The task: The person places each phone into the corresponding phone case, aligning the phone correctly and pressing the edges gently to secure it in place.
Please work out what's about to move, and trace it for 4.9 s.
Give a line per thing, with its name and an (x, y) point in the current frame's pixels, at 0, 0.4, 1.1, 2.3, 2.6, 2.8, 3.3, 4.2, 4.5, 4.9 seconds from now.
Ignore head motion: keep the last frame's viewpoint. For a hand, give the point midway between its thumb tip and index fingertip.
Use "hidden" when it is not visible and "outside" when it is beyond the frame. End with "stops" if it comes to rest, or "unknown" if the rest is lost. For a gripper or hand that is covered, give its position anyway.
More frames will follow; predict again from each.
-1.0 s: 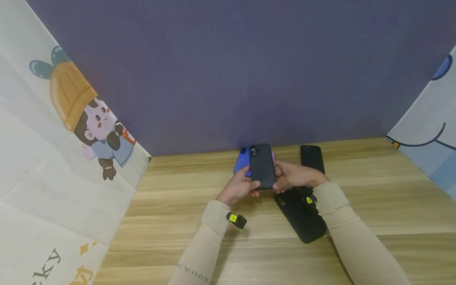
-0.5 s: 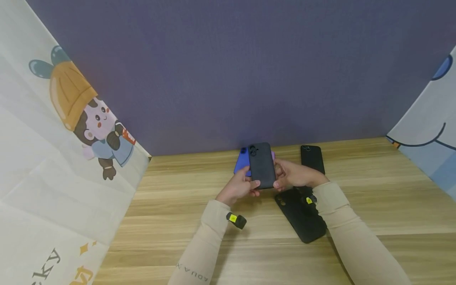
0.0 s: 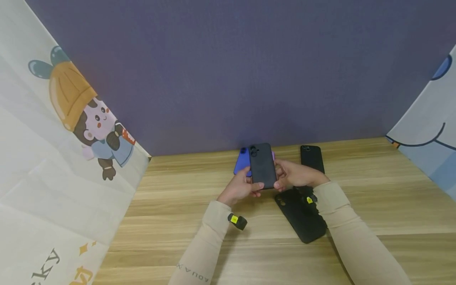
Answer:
black phone in black case: (263, 165) (263, 165) (264, 164) (269, 169) (270, 170) (271, 170) (271, 171) stops
right hand: (271, 178) (272, 177) (273, 176) (280, 166) (281, 161) (281, 160) (284, 159) (283, 160) (281, 161) (280, 163)

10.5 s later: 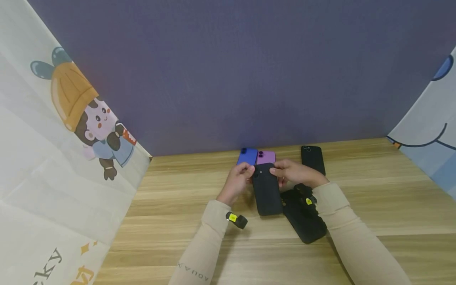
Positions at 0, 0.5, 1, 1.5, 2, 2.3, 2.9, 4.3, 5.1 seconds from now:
black phone in black case: (267, 189) (268, 189) (266, 188) (264, 185) (263, 183) (263, 182) (263, 180) (265, 168) (266, 170)
left hand: (257, 171) (257, 170) (255, 169) (251, 167) (248, 165) (248, 165) (250, 164) (260, 172) (260, 173)

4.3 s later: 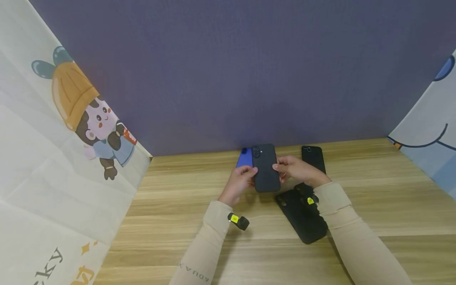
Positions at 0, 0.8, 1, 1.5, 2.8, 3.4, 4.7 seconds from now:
black phone in black case: (266, 168) (266, 170) (266, 171) (266, 171) (267, 170) (268, 168) (276, 161)
right hand: (275, 170) (278, 174) (277, 174) (278, 175) (280, 172) (280, 170) (291, 164)

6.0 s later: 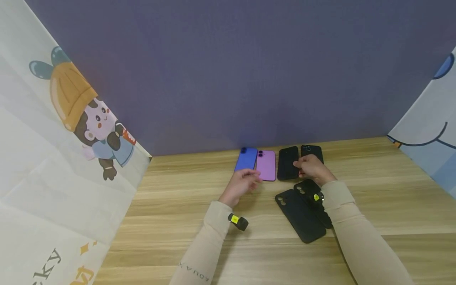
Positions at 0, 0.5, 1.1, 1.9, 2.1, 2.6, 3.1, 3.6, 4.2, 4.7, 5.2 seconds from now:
black phone case: (312, 199) (312, 199) (312, 199) (312, 199) (312, 199) (312, 199) (312, 199) (312, 199) (312, 199) (334, 209) (336, 210)
left hand: (261, 175) (261, 176) (262, 177) (267, 183) (267, 184) (264, 184) (265, 184) (267, 174) (271, 172) (270, 172) (266, 173)
right hand: (298, 165) (300, 160) (298, 160) (296, 161) (296, 162) (301, 168) (311, 188) (314, 188) (316, 187) (316, 187) (315, 192)

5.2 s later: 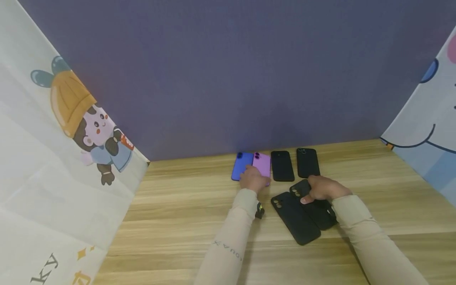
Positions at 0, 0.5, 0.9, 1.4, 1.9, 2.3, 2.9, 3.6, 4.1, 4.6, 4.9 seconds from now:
pink phone: (261, 166) (258, 171) (253, 172) (249, 172) (248, 173) (248, 173) (248, 173) (249, 174) (250, 174) (252, 172) (254, 171)
black phone case: (315, 206) (314, 206) (314, 205) (314, 204) (314, 202) (315, 199) (313, 198) (310, 186) (304, 176) (291, 176) (287, 174)
left hand: (262, 175) (258, 175) (250, 180) (248, 179) (248, 181) (248, 181) (248, 180) (248, 181) (249, 180) (250, 178) (252, 178)
right hand: (310, 194) (310, 193) (310, 193) (311, 190) (315, 190) (315, 185) (316, 184) (319, 177) (315, 171) (307, 169) (301, 167)

